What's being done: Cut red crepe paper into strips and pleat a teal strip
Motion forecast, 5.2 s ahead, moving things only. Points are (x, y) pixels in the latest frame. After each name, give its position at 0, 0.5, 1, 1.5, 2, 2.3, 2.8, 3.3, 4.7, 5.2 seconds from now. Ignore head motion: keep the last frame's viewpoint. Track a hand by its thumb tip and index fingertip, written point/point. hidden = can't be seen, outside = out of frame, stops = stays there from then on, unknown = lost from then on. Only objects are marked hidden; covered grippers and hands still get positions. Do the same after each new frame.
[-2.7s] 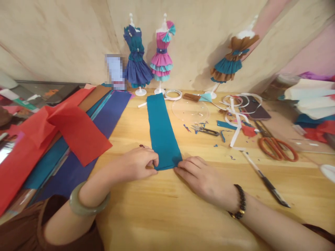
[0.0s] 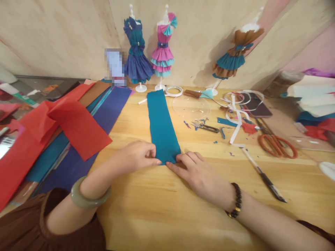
long teal crepe paper strip: (162, 127) (162, 126) (162, 126) (162, 126) (162, 128) (162, 128) (162, 128) (162, 127) (162, 124) (165, 133)
left hand: (161, 161)/(150, 162) (157, 165)/(150, 166) (167, 164)/(168, 167) (168, 163)/(169, 166) (167, 163)/(168, 166) (167, 163)/(169, 166) (165, 159)/(162, 153) (158, 163)/(153, 160) (170, 154)/(174, 157) (172, 152)/(175, 146)
right hand: (181, 170)/(167, 163) (180, 170)/(170, 162) (179, 170)/(171, 163) (182, 168)/(176, 164) (186, 166)/(181, 163) (186, 166)/(178, 164) (178, 170)/(170, 164) (178, 171)/(168, 163) (183, 161)/(179, 153) (190, 152)/(185, 148)

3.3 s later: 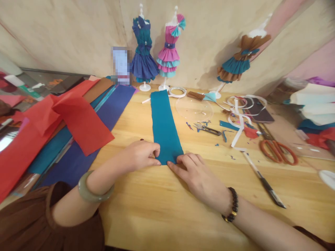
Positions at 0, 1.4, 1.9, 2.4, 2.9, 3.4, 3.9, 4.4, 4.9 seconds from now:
left hand: (159, 162)/(154, 159) (172, 154)/(176, 157) (173, 152)/(177, 146) (173, 148)/(169, 145) (170, 146)/(169, 143) (169, 146)/(170, 143) (168, 147)/(170, 144) (172, 149)/(171, 146) (178, 162)/(179, 154)
right hand: (178, 171)/(169, 163) (184, 162)/(181, 153) (192, 153)/(187, 149) (193, 151)/(189, 147) (193, 152)/(190, 146) (194, 153)/(191, 147) (194, 153)/(190, 149) (193, 153)/(190, 151) (190, 161)/(183, 149)

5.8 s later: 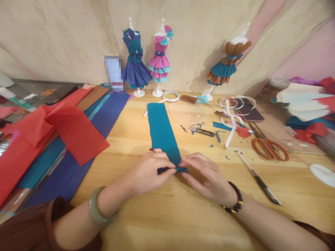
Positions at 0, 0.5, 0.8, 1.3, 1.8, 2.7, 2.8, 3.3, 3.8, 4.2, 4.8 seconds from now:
left hand: (175, 169)/(178, 173) (175, 168)/(176, 174) (175, 168)/(176, 175) (174, 167)/(177, 170) (174, 168)/(177, 173) (168, 163)/(175, 155) (168, 162)/(175, 156) (169, 163)/(176, 165) (170, 164)/(176, 168) (168, 169)/(176, 166) (174, 172)/(177, 172)
right hand: (185, 173)/(179, 160) (183, 169)/(180, 155) (182, 170)/(180, 151) (184, 168)/(181, 152) (182, 169)/(178, 154) (185, 164)/(182, 150) (184, 165)/(181, 151) (184, 166)/(182, 151) (184, 169)/(181, 153) (184, 168)/(181, 153) (182, 170)/(177, 159)

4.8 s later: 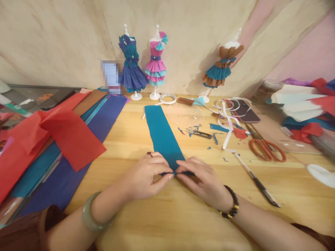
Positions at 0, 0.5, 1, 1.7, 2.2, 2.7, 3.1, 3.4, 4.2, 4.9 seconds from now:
left hand: (171, 176)/(174, 176) (169, 174)/(173, 179) (170, 176)/(171, 175) (168, 174)/(170, 181) (164, 166)/(166, 170) (167, 168)/(173, 159) (168, 168)/(173, 158) (166, 165)/(171, 157) (166, 162)/(168, 154) (168, 166)/(172, 155)
right hand: (180, 175)/(174, 163) (178, 176)/(172, 163) (180, 174)/(174, 162) (178, 174)/(170, 162) (183, 169)/(178, 154) (179, 171)/(174, 156) (179, 169)/(175, 157) (182, 167)/(178, 155) (189, 162)/(184, 160) (186, 164)/(181, 160)

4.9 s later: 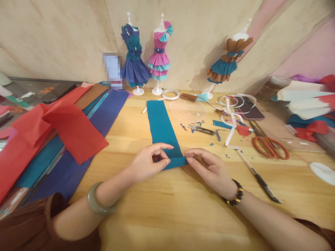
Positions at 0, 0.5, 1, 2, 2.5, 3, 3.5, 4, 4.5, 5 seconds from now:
left hand: (170, 160)/(174, 150) (166, 157)/(169, 150) (166, 155)/(170, 156) (167, 154)/(167, 154) (167, 153)/(164, 155) (173, 164)/(175, 163) (174, 165)/(175, 166) (172, 162)/(173, 164) (173, 164)/(174, 166) (172, 165)/(174, 158)
right hand: (189, 159)/(184, 155) (192, 157)/(185, 157) (187, 158)/(185, 154) (188, 158)/(185, 157) (187, 157)/(186, 159) (184, 165)/(179, 165) (181, 167)/(175, 164) (184, 164)/(179, 163) stops

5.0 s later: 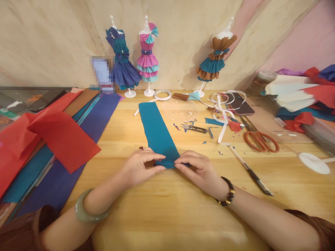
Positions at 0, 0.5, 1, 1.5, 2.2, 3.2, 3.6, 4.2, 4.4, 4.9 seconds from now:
left hand: (165, 167)/(167, 160) (164, 167)/(165, 161) (165, 165)/(165, 169) (166, 166)/(168, 164) (165, 165)/(168, 168) (162, 160)/(165, 160) (159, 156)/(163, 152) (156, 153)/(160, 151) stops
right hand: (177, 164)/(173, 166) (177, 165)/(173, 167) (175, 168)/(170, 163) (176, 165)/(171, 165) (176, 165)/(172, 166) (178, 161)/(173, 157) (181, 156)/(175, 153) (182, 158)/(177, 155) (182, 158)/(178, 150) (183, 158)/(178, 155)

